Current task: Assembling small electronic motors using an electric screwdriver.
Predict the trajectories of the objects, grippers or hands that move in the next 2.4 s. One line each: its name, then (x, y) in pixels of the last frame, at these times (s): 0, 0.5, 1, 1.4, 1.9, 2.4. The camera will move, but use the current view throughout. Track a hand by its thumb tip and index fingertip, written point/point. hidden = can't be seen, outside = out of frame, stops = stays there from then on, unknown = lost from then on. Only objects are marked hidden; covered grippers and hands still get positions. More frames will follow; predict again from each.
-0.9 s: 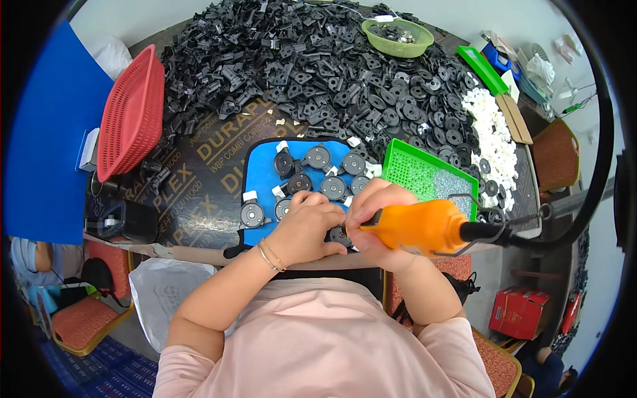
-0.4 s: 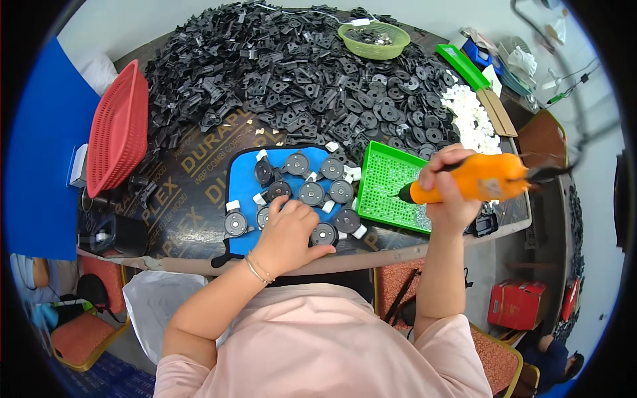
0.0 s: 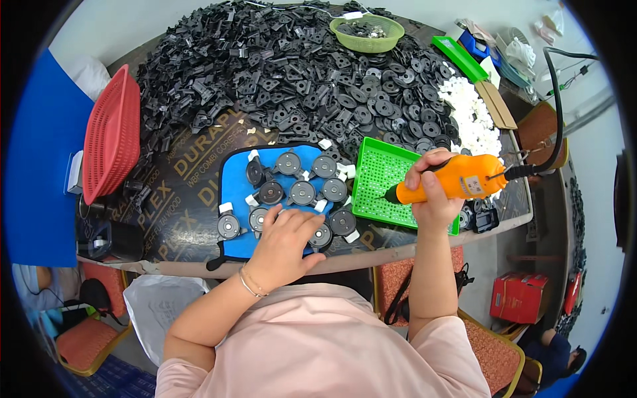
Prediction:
orange electric screwdriver: (453, 179) (452, 179) (452, 178) (462, 190) (391, 226) (414, 217)
right hand: (424, 175)/(432, 159) (423, 176)/(431, 159) (425, 174)/(432, 159) (442, 186)/(448, 166) (328, 247)/(338, 217) (383, 250)/(375, 207)

